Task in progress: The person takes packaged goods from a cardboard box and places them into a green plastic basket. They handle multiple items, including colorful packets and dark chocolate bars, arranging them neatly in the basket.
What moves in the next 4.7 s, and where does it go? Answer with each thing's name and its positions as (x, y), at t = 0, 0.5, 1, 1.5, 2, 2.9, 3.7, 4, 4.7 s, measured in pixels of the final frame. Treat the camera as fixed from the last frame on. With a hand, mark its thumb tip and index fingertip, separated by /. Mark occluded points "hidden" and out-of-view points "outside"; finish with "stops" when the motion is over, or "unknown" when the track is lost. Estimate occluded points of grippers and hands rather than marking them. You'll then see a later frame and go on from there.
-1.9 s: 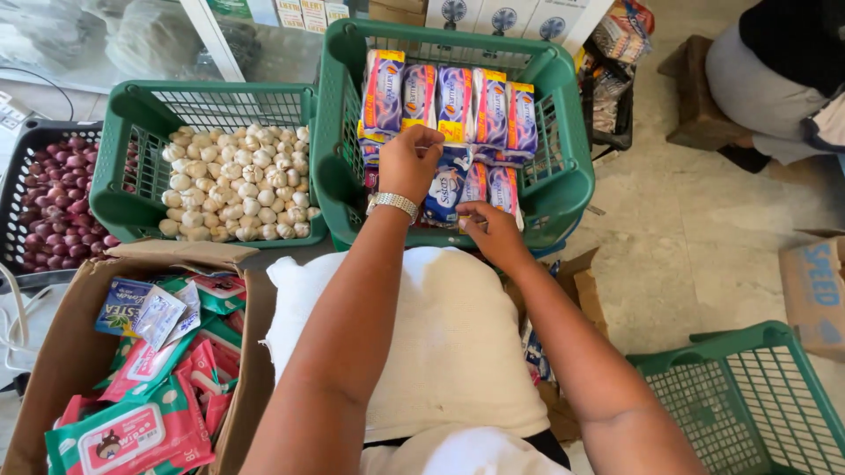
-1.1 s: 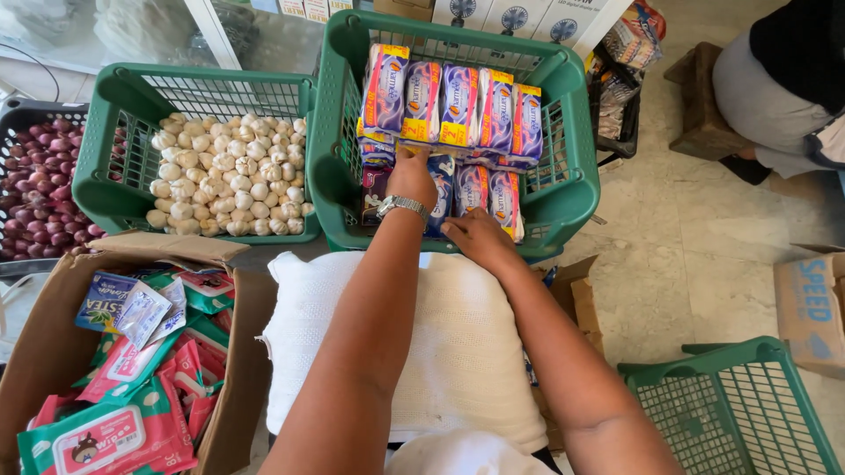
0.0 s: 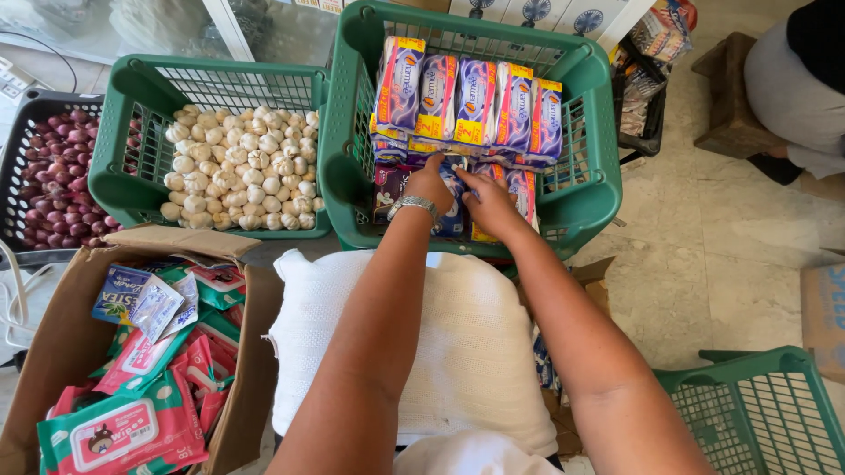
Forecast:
blue Sisters pad pack: (453, 198) (454, 211) (452, 201) (452, 194) (456, 199) (458, 198) (398, 166) (394, 193) (394, 193)
purple and pink Charmee pad pack: (490, 177) (490, 177) (490, 177) (490, 177) (490, 177) (490, 177) (490, 177) (489, 199) (486, 203)
left hand: (448, 195)/(439, 155) (447, 191)/(435, 172) (440, 213)/(427, 190) (443, 201)/(433, 185) (456, 210)/(437, 184) (452, 209)/(445, 172) (420, 207)/(407, 185) (470, 201)/(468, 185) (482, 214)/(473, 212)
right hand: (467, 197)/(458, 168) (459, 201)/(459, 184) (464, 231)/(468, 212) (461, 231)/(460, 213) (467, 224)/(469, 207) (470, 215)/(476, 196) (431, 219)/(420, 204) (499, 205)/(501, 186) (501, 211)/(496, 197)

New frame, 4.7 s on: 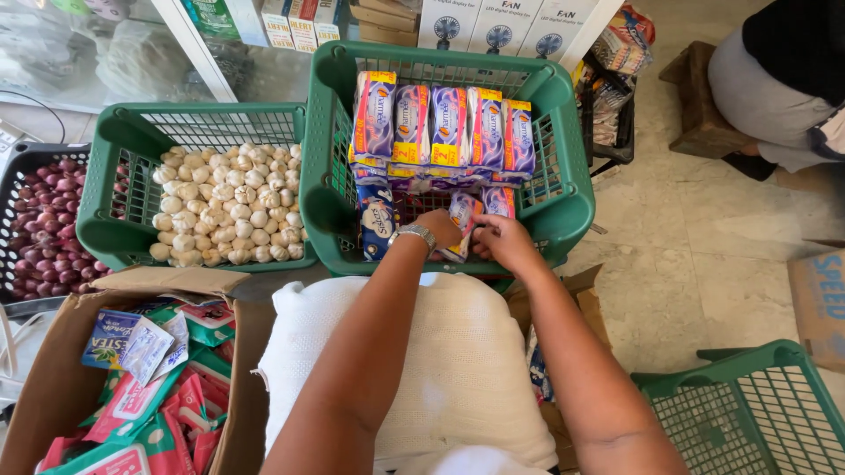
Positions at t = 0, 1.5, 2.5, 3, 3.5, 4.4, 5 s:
blue Sisters pad pack: (378, 220) (378, 220) (378, 220) (378, 220) (378, 220) (410, 216) (463, 226)
purple and pink Charmee pad pack: (461, 224) (443, 210) (455, 198) (454, 196) (459, 202) (462, 196) (462, 196)
purple and pink Charmee pad pack: (499, 205) (483, 200) (466, 231) (461, 233) (460, 234) (466, 241) (466, 241)
left hand: (459, 235)/(450, 234) (430, 233)/(411, 208) (445, 212)/(436, 208) (429, 222)/(410, 200) (437, 233)/(425, 201) (406, 211)/(365, 158) (433, 220)/(419, 219)
right hand: (476, 231)/(471, 218) (469, 240)/(473, 194) (481, 245)/(473, 208) (486, 237)/(485, 212) (477, 240)/(483, 223) (409, 244)/(409, 215) (501, 234)/(488, 213)

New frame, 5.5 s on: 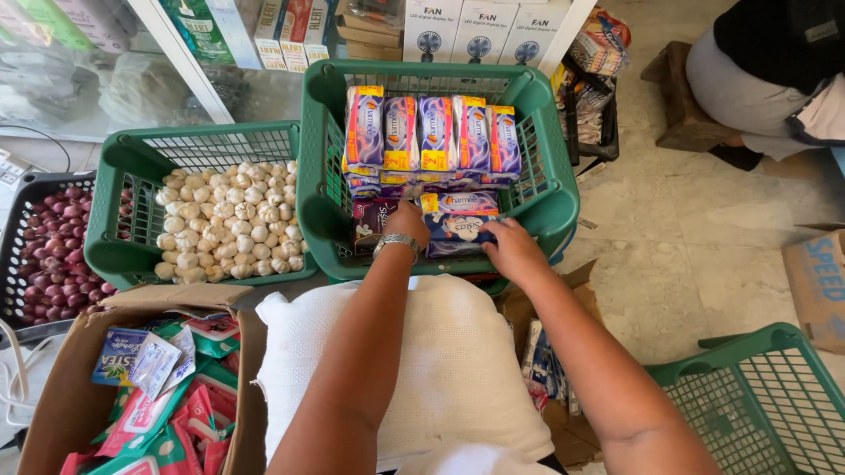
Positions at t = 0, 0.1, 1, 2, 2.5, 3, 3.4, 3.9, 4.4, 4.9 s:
blue Sisters pad pack: (461, 230) (461, 223) (456, 202) (468, 208) stops
purple and pink Charmee pad pack: (456, 248) (456, 248) (481, 239) (479, 252) stops
blue Sisters pad pack: hidden hidden hidden (577, 369) (568, 366) (568, 356) (569, 355) (563, 357) (582, 350) (577, 331)
left hand: (418, 224)/(409, 213) (419, 223)/(414, 210) (434, 222)/(420, 198) (585, 317)/(599, 305) (547, 365)/(550, 352) (547, 352)/(544, 337) (476, 334)/(473, 319) (552, 356)/(541, 341) (553, 352)/(541, 340) (559, 315)/(552, 292)
right hand: (485, 248)/(481, 229) (482, 245)/(481, 226) (512, 265)/(505, 250) (587, 370)/(584, 356) (564, 368)/(569, 343) (548, 382)/(563, 351) (556, 383)/(563, 369) (566, 369)/(574, 362) (608, 360)/(610, 348) (597, 355)/(602, 349)

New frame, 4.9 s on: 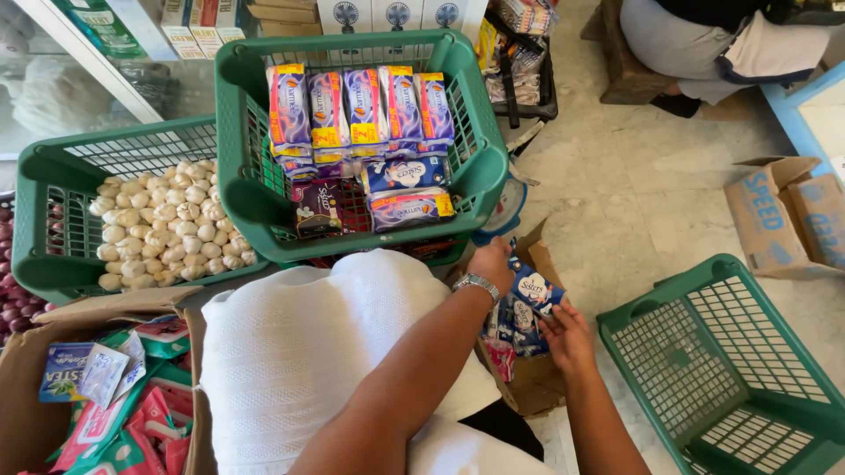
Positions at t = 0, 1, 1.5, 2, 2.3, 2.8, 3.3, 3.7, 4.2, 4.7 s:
blue Sisters pad pack: (533, 288) (512, 311) (502, 299) (439, 215) (419, 186) (419, 196) (416, 204) (417, 204) (415, 192) (421, 205)
left hand: (512, 272)/(505, 251) (497, 275)/(500, 269) (494, 256)/(491, 257) (389, 211)/(389, 200) (370, 199)/(368, 183) (371, 206)/(375, 195) (388, 220)/(386, 205) (395, 225)/(387, 205) (396, 214)/(388, 194) (413, 220)/(416, 202)
right hand: (558, 309)/(563, 304) (520, 335)/(525, 327) (514, 324)/(512, 311) (477, 249)/(480, 222) (451, 212)/(459, 179) (440, 217)/(450, 187) (423, 219)/(430, 204) (421, 217)/(427, 208) (426, 209)/(427, 186) (519, 295)/(515, 279)

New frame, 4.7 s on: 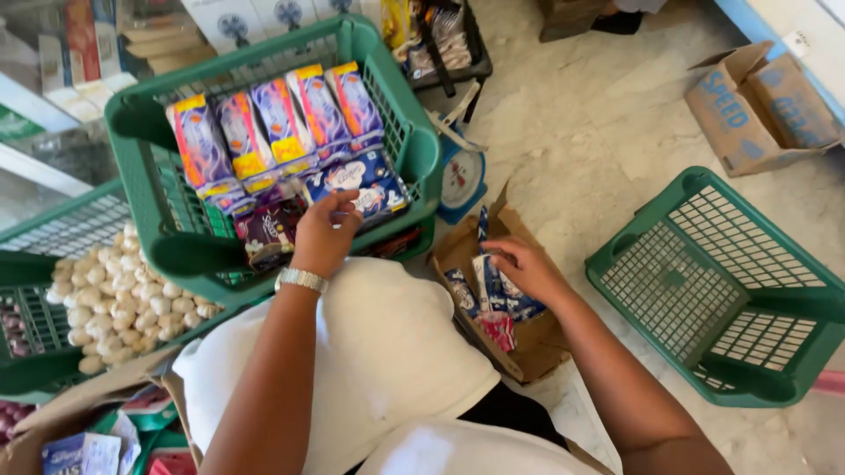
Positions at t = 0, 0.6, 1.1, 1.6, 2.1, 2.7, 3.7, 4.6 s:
blue Sisters pad pack: hidden hidden (517, 267) (519, 269) (516, 269) (512, 280) (423, 236) (334, 191)
left hand: (357, 216)/(356, 196) (556, 232)/(559, 219) (504, 259)/(504, 255) (499, 270)/(495, 265) (498, 268)/(492, 258) (503, 254)/(501, 249) (390, 217)/(386, 207) (300, 211)/(290, 198)
right hand: (492, 260)/(484, 244) (517, 270)/(516, 265) (518, 286)/(541, 274) (528, 288)/(538, 280) (529, 285)/(530, 278) (521, 299)/(516, 295) (466, 260)/(464, 243) (376, 199)/(370, 175)

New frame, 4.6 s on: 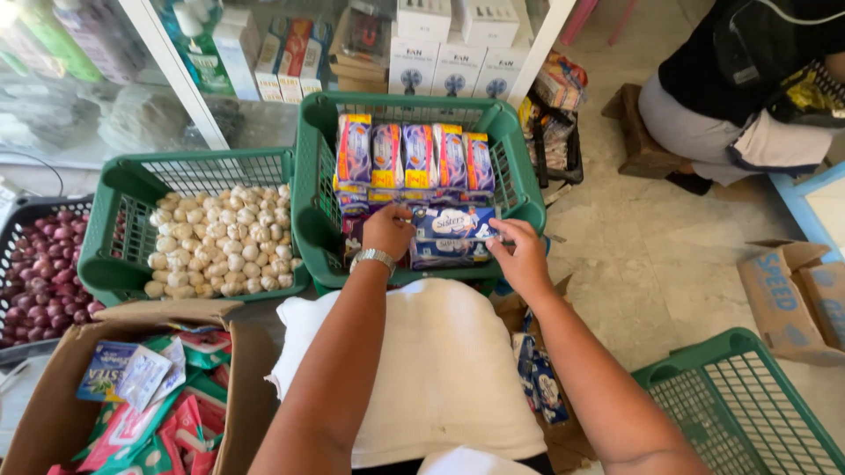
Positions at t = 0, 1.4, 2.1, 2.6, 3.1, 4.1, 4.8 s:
blue Sisters pad pack: (453, 223) (447, 200) stops
blue Sisters pad pack: (548, 387) (548, 387) (548, 387) (548, 387) (548, 387) (531, 348) (525, 345)
left hand: (413, 229)/(408, 217) (427, 217)/(416, 202) (425, 211)/(424, 193) (546, 245)/(561, 232) (564, 314)/(567, 307) (548, 325)/(536, 317) (536, 309)/(539, 298)
right hand: (489, 240)/(491, 220) (467, 220)/(472, 198) (570, 286)/(568, 269) (573, 321)/(573, 305) (521, 333)/(527, 320) (527, 346)/(537, 341) (547, 353)/(548, 350)

